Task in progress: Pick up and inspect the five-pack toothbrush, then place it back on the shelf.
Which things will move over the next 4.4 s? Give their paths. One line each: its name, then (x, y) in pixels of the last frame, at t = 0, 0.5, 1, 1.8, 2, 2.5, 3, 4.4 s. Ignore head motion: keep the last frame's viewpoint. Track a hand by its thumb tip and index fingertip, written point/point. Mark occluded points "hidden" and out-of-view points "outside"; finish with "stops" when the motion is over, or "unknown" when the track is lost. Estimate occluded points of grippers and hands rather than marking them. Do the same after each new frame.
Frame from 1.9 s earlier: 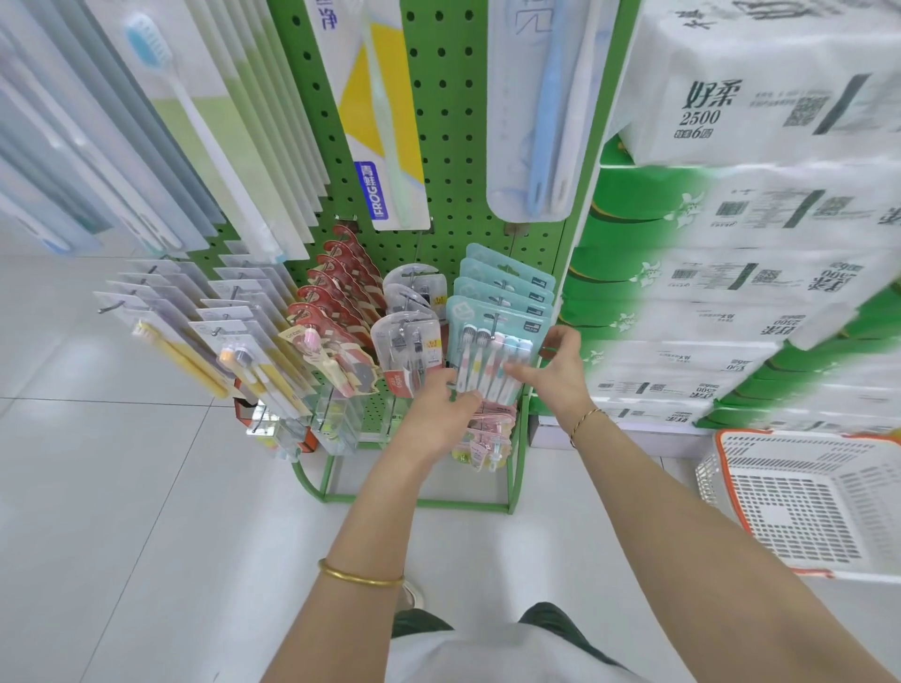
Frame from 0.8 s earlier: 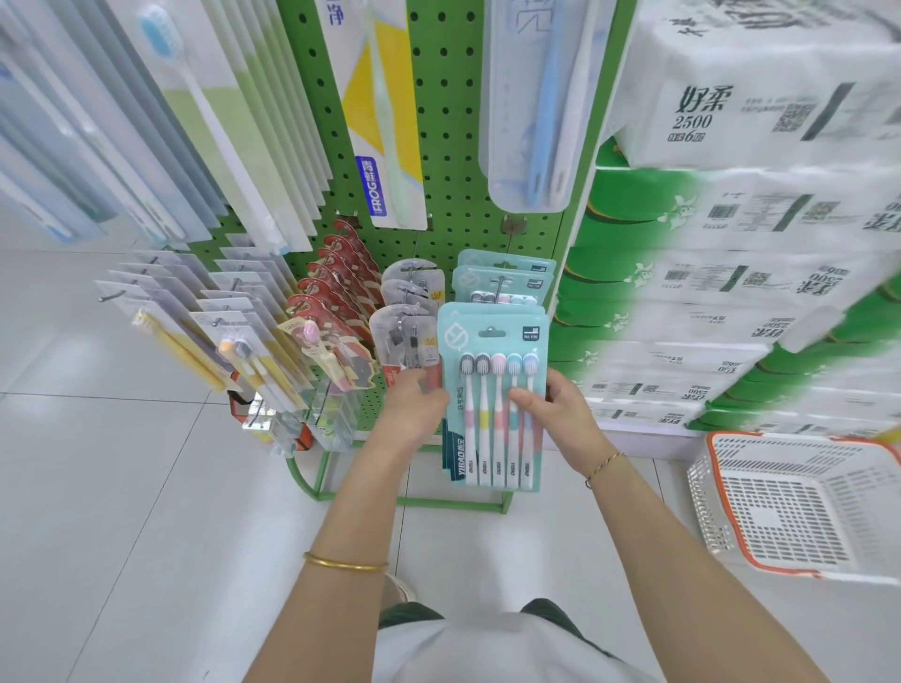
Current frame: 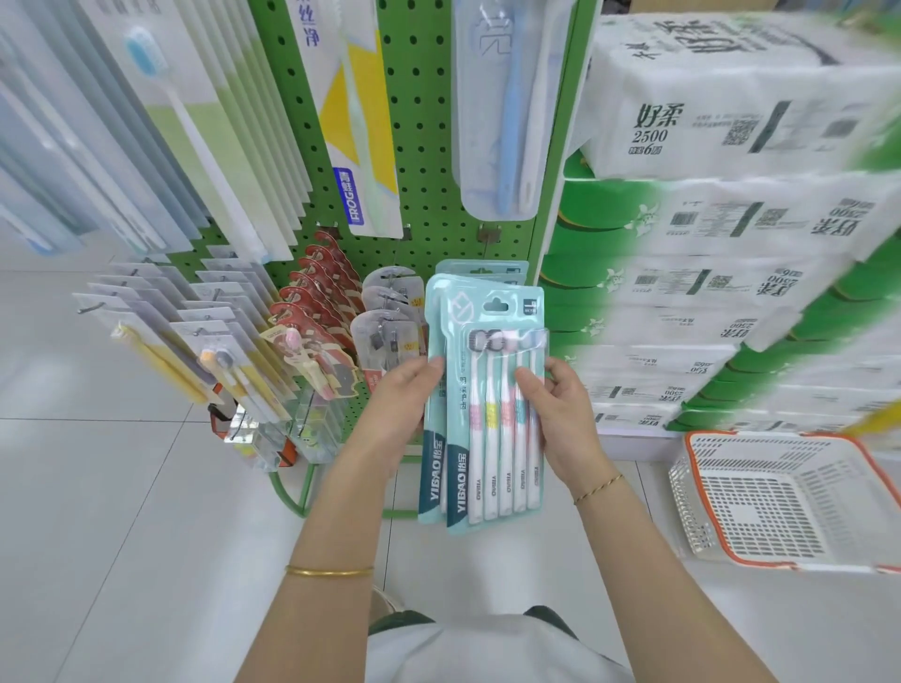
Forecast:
teal five-pack of toothbrushes: (494, 408) (484, 410) (480, 381) (479, 337) (479, 326) (479, 300) stops
teal five-pack of toothbrushes: (435, 394) (354, 327) (371, 348) (506, 374) (528, 367) (556, 357) (611, 384) (562, 370)
left hand: (443, 355)/(464, 367) (306, 303)/(324, 340) (320, 316)/(340, 343) (455, 314)/(473, 340) (499, 303)/(492, 341) (580, 355)/(509, 289) (560, 443)/(615, 379) (565, 352)/(501, 275)
right hand: (514, 370)/(515, 363) (501, 388)/(507, 383) (490, 375)/(492, 371) (555, 351)/(536, 372) (572, 349)/(557, 361) (601, 330)/(589, 349) (646, 365)/(627, 362) (583, 369)/(564, 345)

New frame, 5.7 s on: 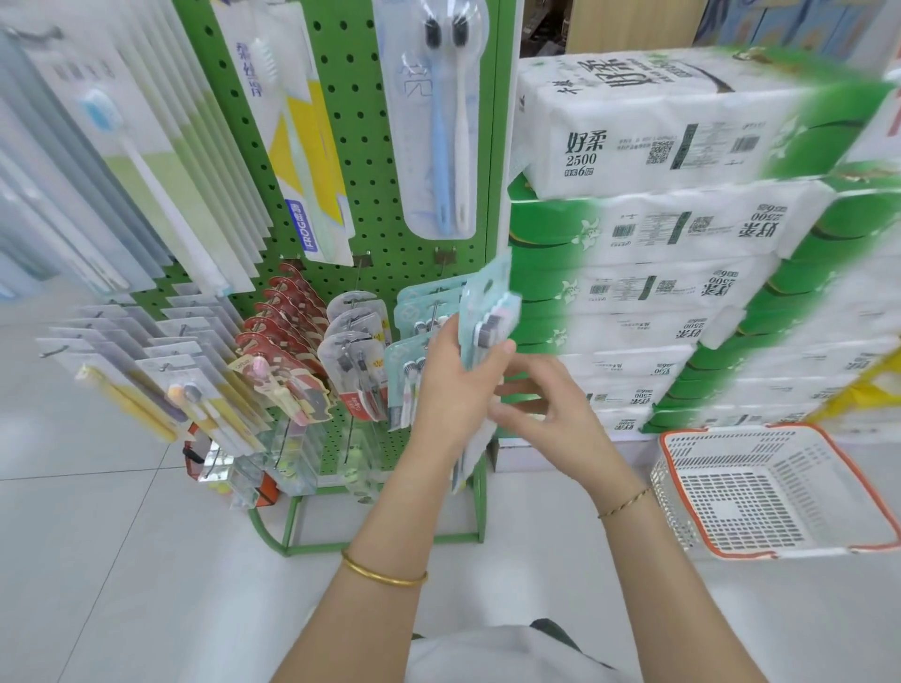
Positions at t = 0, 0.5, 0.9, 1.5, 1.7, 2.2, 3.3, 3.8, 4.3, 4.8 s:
teal five-pack of toothbrushes: (408, 377) (408, 377) (408, 377) (408, 377) (408, 377) (389, 283) (395, 308) (390, 322) (382, 329) (369, 414)
teal five-pack of toothbrushes: (481, 359) (447, 426) (431, 410) (438, 368) (437, 363) (434, 367) (437, 405) (439, 424) (443, 433) (441, 423)
teal five-pack of toothbrushes: (425, 313) (425, 313) (425, 313) (425, 313) (425, 313) (423, 296) (413, 312) (406, 322) (380, 326) (347, 390)
left hand: (504, 341)/(490, 312) (430, 400)/(408, 371) (390, 388)/(376, 363) (397, 385)/(385, 363) (396, 386)/(385, 364) (396, 387)/(378, 361) (384, 384)/(384, 374) (368, 384)/(380, 373) (397, 388)/(401, 384) (341, 350)/(351, 372)
right hand: (483, 404)/(493, 361) (464, 406)/(472, 392) (451, 395)/(459, 383) (452, 371)/(467, 356) (449, 370)/(473, 357) (440, 376)/(475, 334) (444, 408)/(452, 375) (441, 427)/(447, 399) (445, 416)/(448, 400) (452, 401)/(456, 383)

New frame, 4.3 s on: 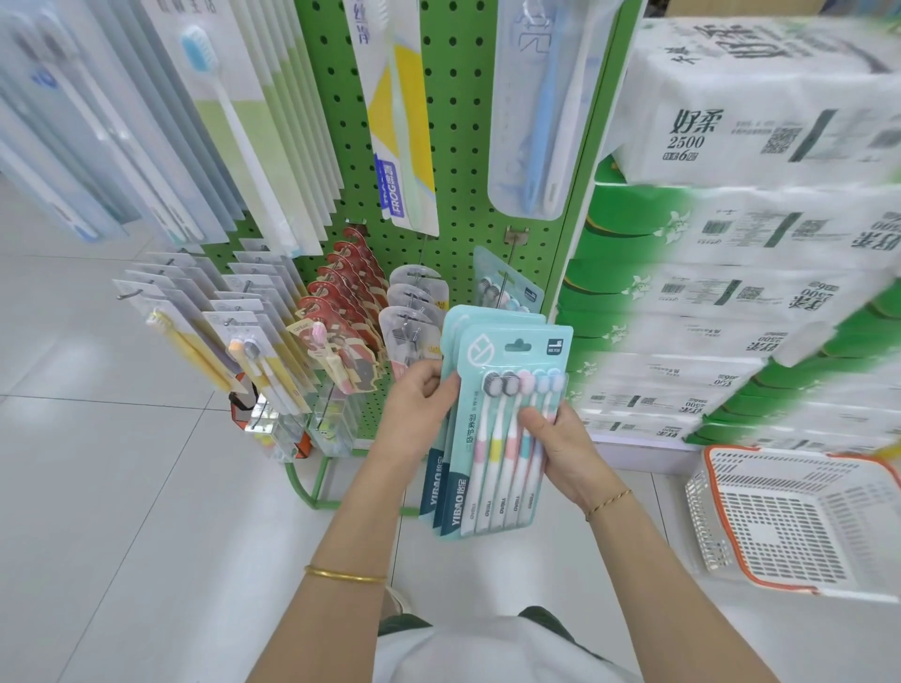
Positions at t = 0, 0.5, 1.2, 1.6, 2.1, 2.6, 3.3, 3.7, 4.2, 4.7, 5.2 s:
teal five-pack of toothbrushes: (493, 324) (452, 404) hidden hidden hidden (503, 301) hidden hidden (498, 302) stops
teal five-pack of toothbrushes: (504, 427) (503, 417) (496, 409) (498, 396) (495, 377) (499, 349) hidden hidden (486, 317) stops
teal five-pack of toothbrushes: (472, 314) (433, 378) (382, 354) (392, 357) (397, 356) (405, 362) (523, 395) (575, 386) (605, 373) (644, 387) (626, 365)
left hand: (459, 374)/(463, 370) (410, 328)/(418, 353) (339, 313)/(354, 332) (350, 312)/(364, 318) (358, 314)/(370, 314) (366, 319)/(378, 336) (464, 316)/(481, 341) (582, 334)/(503, 300) (604, 413)/(565, 317) (590, 452)/(640, 392) (566, 365)/(577, 346)
right hand: (506, 409)/(505, 390) (513, 393)/(517, 374) (504, 391)/(520, 375) (504, 381)/(521, 368) (495, 385)/(512, 354) (499, 360)/(520, 334) (571, 374)/(559, 398) (624, 363)/(613, 378) (651, 357)/(648, 368) (675, 380)/(661, 377) (658, 386)/(657, 403)

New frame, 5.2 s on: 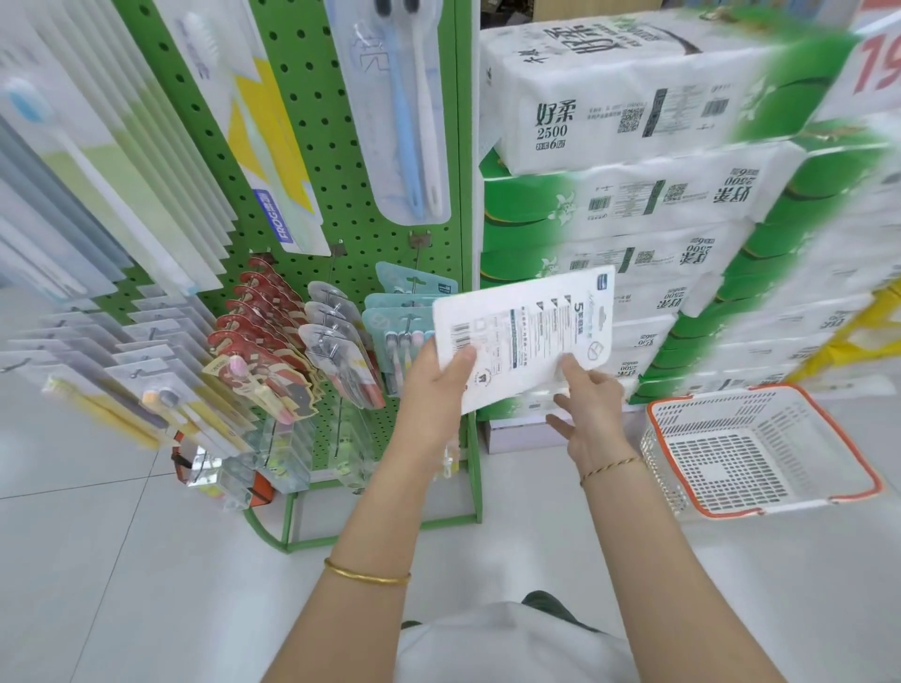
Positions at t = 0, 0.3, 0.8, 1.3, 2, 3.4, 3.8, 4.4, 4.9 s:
teal five-pack of toothbrushes: (398, 349) (398, 349) (398, 349) (398, 349) (398, 349) (398, 349) (398, 349) (379, 299) hidden
teal five-pack of toothbrushes: (524, 338) (515, 336) (509, 355) (464, 380) (472, 383) (419, 399) (428, 376) (420, 360) (418, 360)
left hand: (470, 348)/(477, 329) (460, 355)/(455, 332) (494, 355)/(416, 290) (457, 299)/(413, 296) (407, 290)/(425, 296) (368, 376)/(362, 366) stops
right hand: (564, 353)/(571, 369) (559, 345)/(558, 337) (532, 331)/(529, 313) (495, 356)/(485, 323) (455, 405)/(435, 423) (442, 382)/(446, 369) (446, 372)/(459, 367) (412, 374)/(457, 320) (416, 379)/(433, 326)

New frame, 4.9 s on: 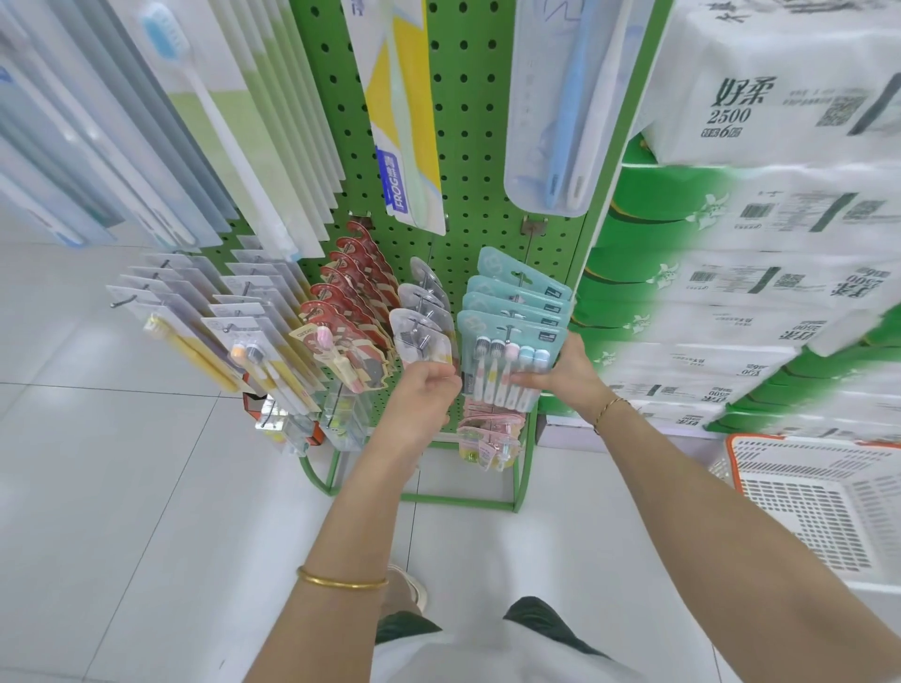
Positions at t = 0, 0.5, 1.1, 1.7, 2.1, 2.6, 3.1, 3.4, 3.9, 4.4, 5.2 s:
teal five-pack of toothbrushes: (514, 308) (512, 318) (505, 338) (514, 348) (512, 355) (510, 348) (513, 342) (516, 352) (515, 365) (526, 375) (552, 335)
teal five-pack of toothbrushes: (507, 362) (508, 384) (504, 421) (511, 432) (508, 422) (504, 412) (505, 422) (506, 426) (508, 431) (518, 451) (532, 435)
teal five-pack of toothbrushes: (525, 273) (521, 288) (509, 313) (515, 322) (517, 319) (511, 312) (505, 312) (506, 315) (511, 326) (515, 339) (472, 331)
left hand: (453, 375)/(456, 367) (450, 379)/(453, 371) (434, 380)/(442, 376) (441, 368)/(458, 379) (448, 348)/(457, 349) (443, 349)/(449, 342) (440, 344)/(445, 340) (448, 346)/(445, 339) (444, 360)/(467, 353) (457, 372)/(462, 357) (451, 342)/(467, 367)
right hand: (502, 384)/(529, 327) (510, 396)/(536, 342) (509, 425)/(530, 374) (514, 438)/(532, 383) (516, 434)/(537, 371) (508, 428)/(531, 365) (513, 430)/(525, 365) (513, 437)/(530, 365) (515, 448)/(536, 373) (522, 463)/(540, 389) (542, 442)/(550, 385)

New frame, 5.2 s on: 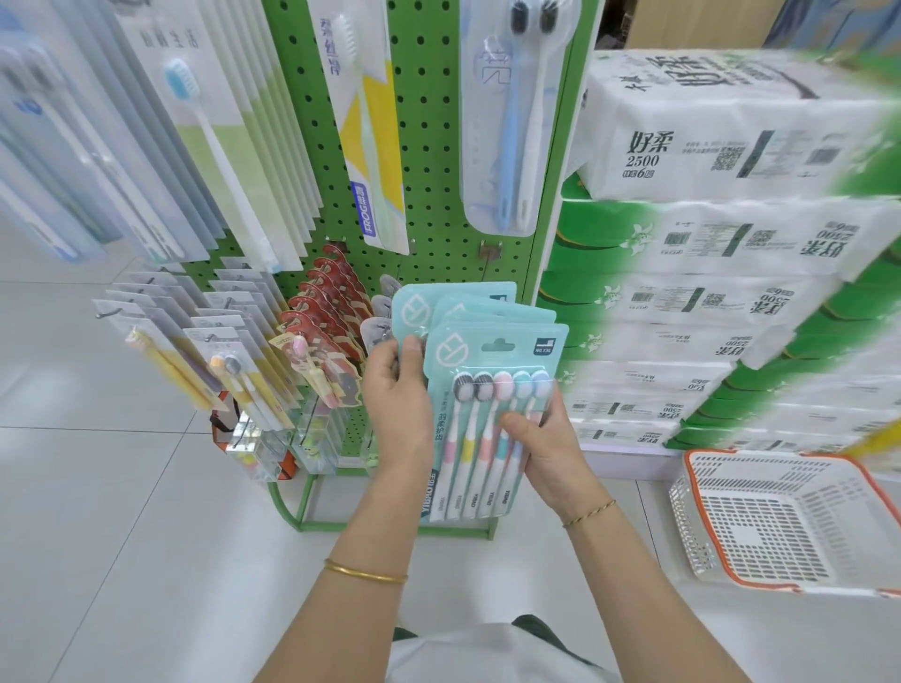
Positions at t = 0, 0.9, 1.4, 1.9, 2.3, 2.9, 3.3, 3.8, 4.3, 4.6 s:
teal five-pack of toothbrushes: (496, 320) (474, 326) (475, 317) (477, 308) (480, 291) (478, 287) (483, 289) (483, 288) (492, 284) hidden
teal five-pack of toothbrushes: (489, 420) (473, 414) (474, 395) (475, 381) (481, 356) (474, 337) (477, 342) (477, 339) (487, 339) hidden
teal five-pack of toothbrushes: (429, 317) (343, 347) (355, 344) (371, 338) (380, 332) (381, 341) (388, 352) (390, 364) (408, 360) (461, 365)
left hand: (414, 336)/(429, 356) (301, 330)/(320, 344) (311, 329)/(327, 341) (327, 322)/(344, 336) (337, 315)/(354, 329) (337, 320)/(355, 341) (343, 329)/(362, 351) (346, 338)/(365, 360) (353, 320)/(375, 338) (397, 296)/(419, 316)
right hand: (495, 421)/(504, 379) (479, 416)/(495, 370) (480, 396)/(492, 355) (481, 389)/(491, 348) (484, 365)/(494, 326) (481, 347)/(494, 315) (493, 342)/(513, 330) (488, 339)/(511, 337) (505, 336)/(504, 338) (506, 367)/(500, 374)

